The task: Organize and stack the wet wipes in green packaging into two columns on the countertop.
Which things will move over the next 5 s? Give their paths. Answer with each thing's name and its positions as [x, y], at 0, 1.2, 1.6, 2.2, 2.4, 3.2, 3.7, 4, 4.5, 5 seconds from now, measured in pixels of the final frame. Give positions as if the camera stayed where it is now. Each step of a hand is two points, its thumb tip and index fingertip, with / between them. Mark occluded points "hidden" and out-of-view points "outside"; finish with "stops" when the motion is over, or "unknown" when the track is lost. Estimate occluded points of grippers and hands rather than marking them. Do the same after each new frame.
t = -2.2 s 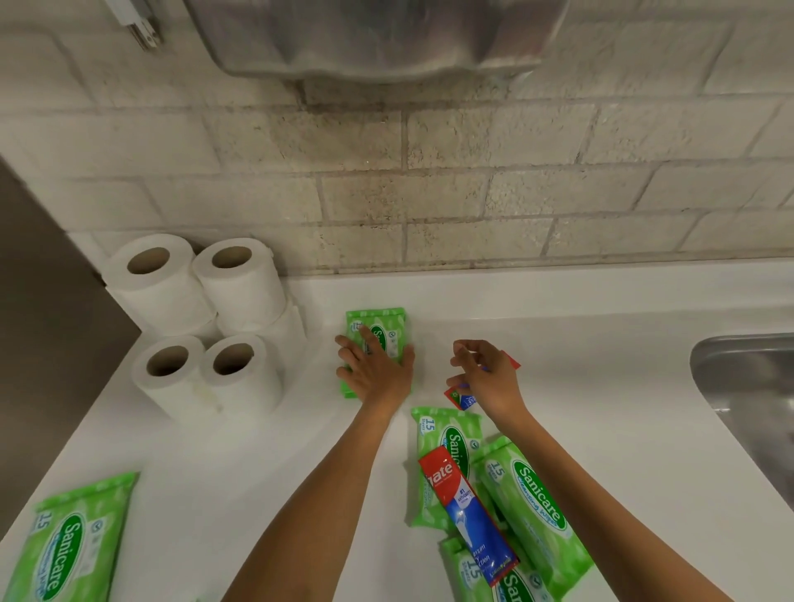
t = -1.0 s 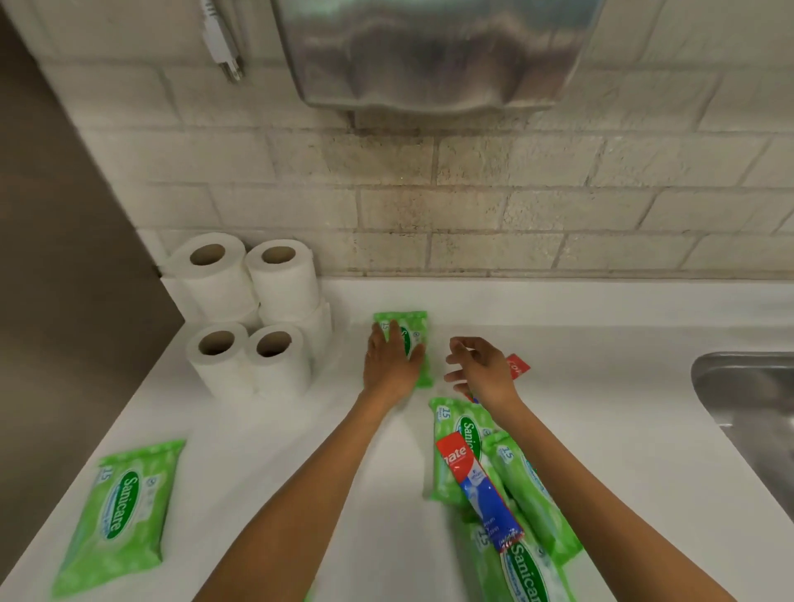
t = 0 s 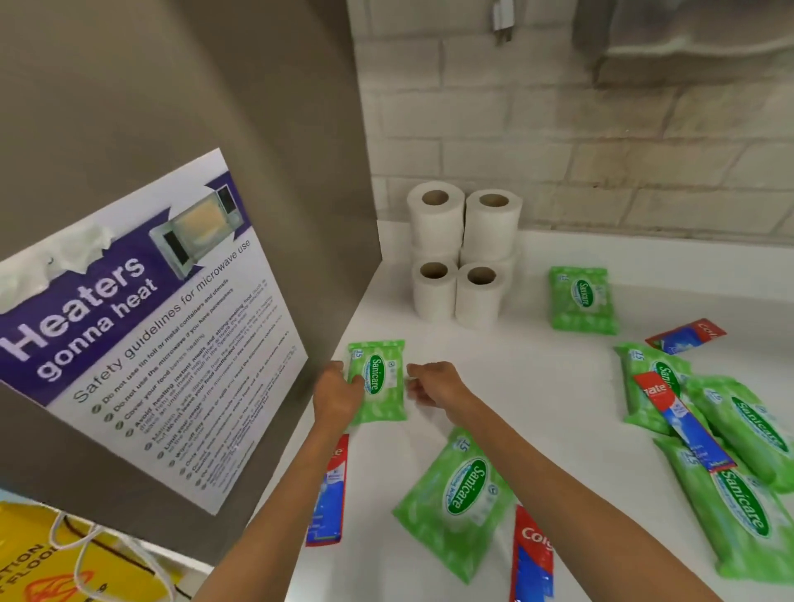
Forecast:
green wet wipes pack: [376, 380] [516, 363] [591, 341] [582, 293] [583, 293] [574, 293] stops
green wet wipes pack: [459, 499] [459, 499] [459, 499] [459, 499] [459, 499] [459, 499] [459, 499] [459, 499] [459, 499] [445, 479]
left hand: [357, 377]/[342, 367] [509, 359]/[506, 364] [586, 343]/[577, 347] [580, 291]/[582, 296] [582, 288]/[584, 295] [623, 316]/[580, 278] [623, 314]/[582, 276] [626, 306]/[581, 270] [583, 342]/[569, 316] [486, 469]/[440, 423]
right hand: [408, 369]/[410, 382] [535, 359]/[542, 369] [623, 335]/[636, 348] [662, 294]/[665, 303] [658, 293]/[656, 300] [658, 297]/[648, 301] [658, 297]/[648, 300] [660, 294]/[648, 299] [602, 318]/[593, 320] [496, 401]/[504, 405]

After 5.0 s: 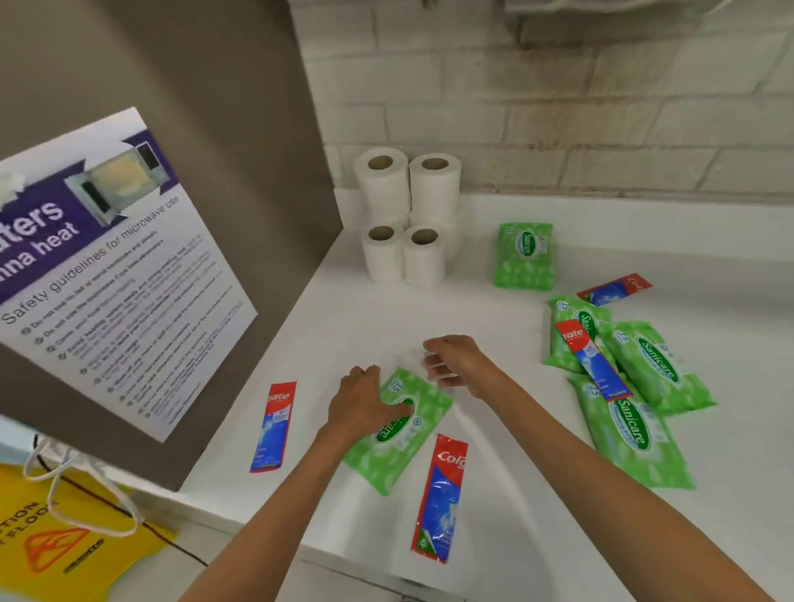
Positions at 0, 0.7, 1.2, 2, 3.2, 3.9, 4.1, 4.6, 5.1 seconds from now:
green wet wipes pack: [397, 428] [401, 411] [471, 344] [522, 293] [522, 256] [526, 247] stops
left hand: [413, 407]/[379, 371] [408, 398]/[393, 397] [483, 319]/[481, 322] [521, 263]/[514, 280] [553, 255]/[535, 236] [558, 241]/[549, 225] [567, 253]/[566, 243] [604, 296]/[595, 292] [610, 297]/[594, 284]
right hand: [424, 347]/[430, 350] [443, 344]/[443, 349] [503, 289]/[503, 304] [556, 240]/[560, 253] [548, 253]/[548, 253] [577, 253]/[574, 257] [599, 262]/[594, 267] [657, 292]/[653, 296] [672, 291]/[666, 294]

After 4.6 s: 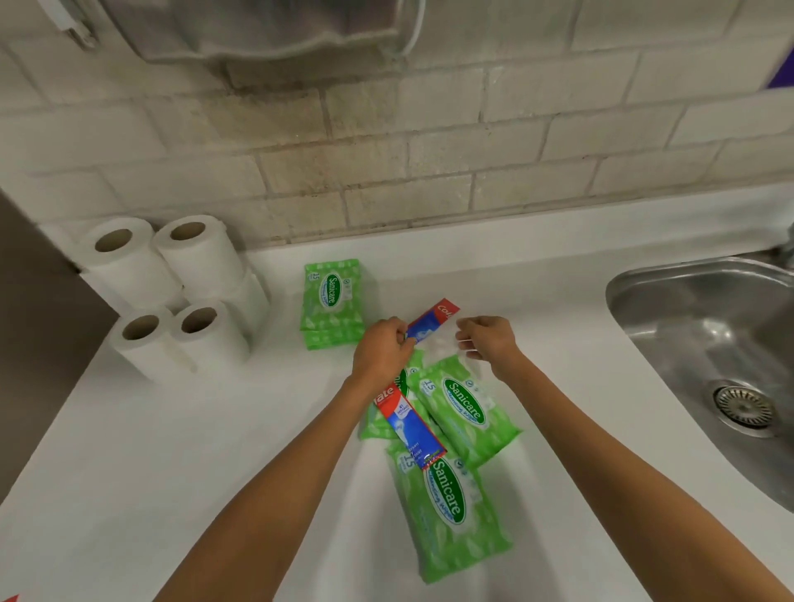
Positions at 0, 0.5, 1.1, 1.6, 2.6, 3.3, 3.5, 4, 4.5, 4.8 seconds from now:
green wet wipes pack: [466, 407] [466, 407] [466, 407] [466, 407] [468, 409] [467, 380] [454, 345] [415, 292] [393, 297] [392, 298]
red and blue Colgate toothpaste pack: [426, 324] [433, 319] [432, 318] [383, 322] [323, 438] stops
left hand: [411, 338]/[405, 333] [427, 329]/[412, 317] [419, 324]/[415, 316] [369, 333]/[367, 329] [433, 402]/[421, 400] [470, 378]/[442, 369] [445, 346]/[427, 340] [359, 329]/[363, 329] [334, 341]/[337, 335] [335, 345]/[336, 337]
right hand: [458, 321]/[456, 325] [473, 313]/[470, 316] [466, 321]/[461, 324] [454, 324]/[450, 325] [471, 372]/[479, 389] [475, 368]/[477, 374] [468, 353]/[468, 358] [425, 300]/[434, 306] [404, 305]/[415, 314] [396, 315]/[413, 296]

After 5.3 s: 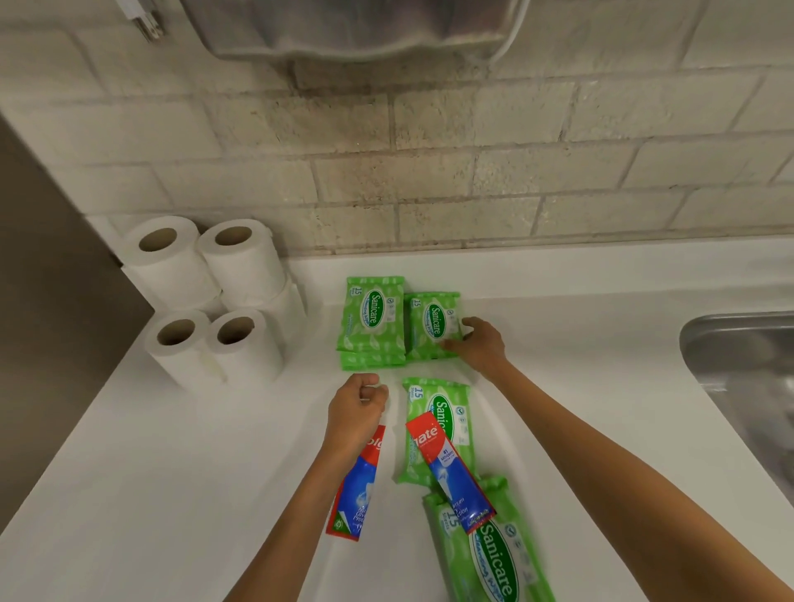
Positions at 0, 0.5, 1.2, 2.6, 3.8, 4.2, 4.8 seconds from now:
green wet wipes pack: [437, 427] [437, 427] [443, 441] [462, 405] [435, 318] [436, 316] [443, 326]
red and blue Colgate toothpaste pack: [450, 472] [449, 469] [393, 508] [390, 555] stops
left hand: [381, 385]/[379, 378] [434, 421]/[404, 409] [361, 450]/[370, 449] [443, 393]/[438, 385] [419, 380]/[416, 373] [434, 374]/[434, 367] [450, 460]/[451, 457]
right hand: [438, 343]/[463, 320] [456, 379]/[475, 375] [445, 408]/[476, 420] [464, 400]/[469, 406] [441, 325]/[466, 316] [442, 330]/[457, 315] [483, 356]/[497, 350]

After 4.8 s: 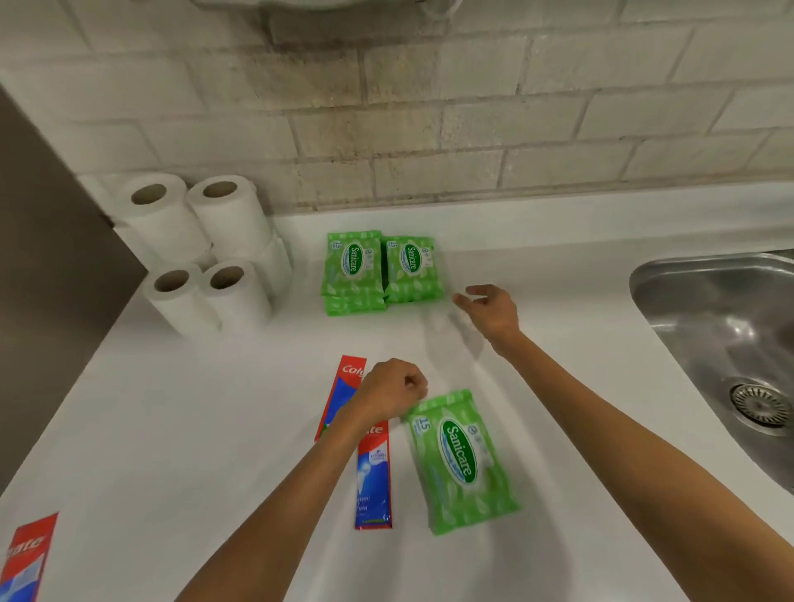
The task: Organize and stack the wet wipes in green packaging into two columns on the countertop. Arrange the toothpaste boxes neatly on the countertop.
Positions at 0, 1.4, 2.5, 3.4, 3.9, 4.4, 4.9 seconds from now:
green wet wipes pack: [460, 457] [436, 302] [414, 260] stops
red and blue Colgate toothpaste pack: [373, 472] [373, 472] [373, 472] [373, 472] [373, 472] [375, 452] [379, 461]
left hand: [423, 383]/[425, 383] [426, 310]/[405, 306] [390, 280]/[381, 265] [377, 277]/[380, 276] [392, 320]/[388, 312] [388, 449]/[375, 388] [386, 448]/[377, 412]
right hand: [452, 295]/[466, 292] [449, 301]/[440, 304] [426, 263]/[440, 256] [428, 264]/[438, 261] [441, 279]/[453, 269] [405, 338]/[409, 332] [407, 404]/[413, 398]

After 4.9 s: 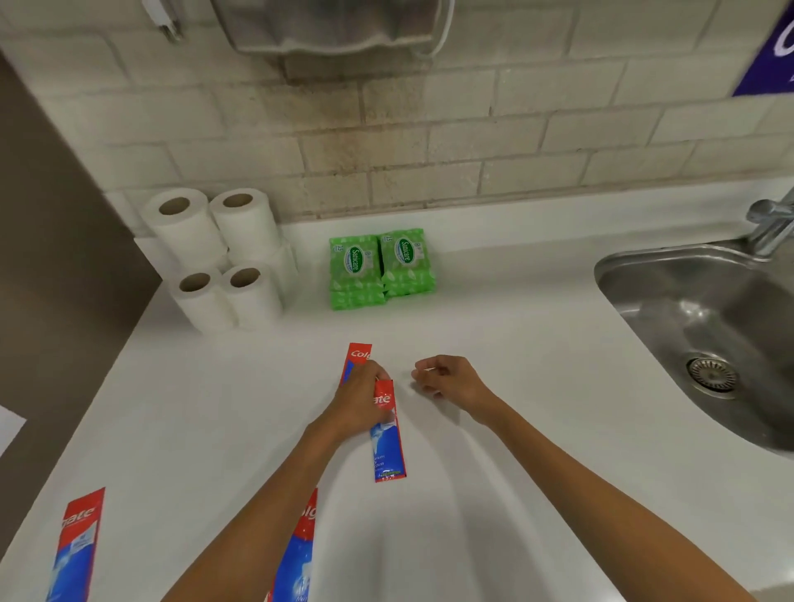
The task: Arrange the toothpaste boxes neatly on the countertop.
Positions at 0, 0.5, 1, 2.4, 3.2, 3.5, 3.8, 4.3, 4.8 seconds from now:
red and blue Colgate toothpaste pack: [354, 370] [354, 370] [354, 370] [354, 370] [354, 370] [362, 364] [360, 371] [369, 373] [443, 345]
red and blue Colgate toothpaste pack: [387, 429] [443, 343] [489, 300] [484, 269] stops
left hand: [395, 411]/[385, 382] [438, 313]/[429, 300] [462, 300]/[448, 294] [460, 305]/[454, 301] [424, 317]/[417, 312] [363, 355]/[339, 352] [362, 375]/[341, 370] [376, 388]/[348, 377] [435, 345]/[432, 343]
right hand: [412, 373]/[416, 370] [456, 347]/[452, 350] [497, 297]/[498, 302] [484, 285]/[482, 269] [476, 289]/[477, 272] [428, 323]/[429, 312] [406, 354]/[407, 344] [417, 370]/[419, 362] [447, 349]/[450, 351]

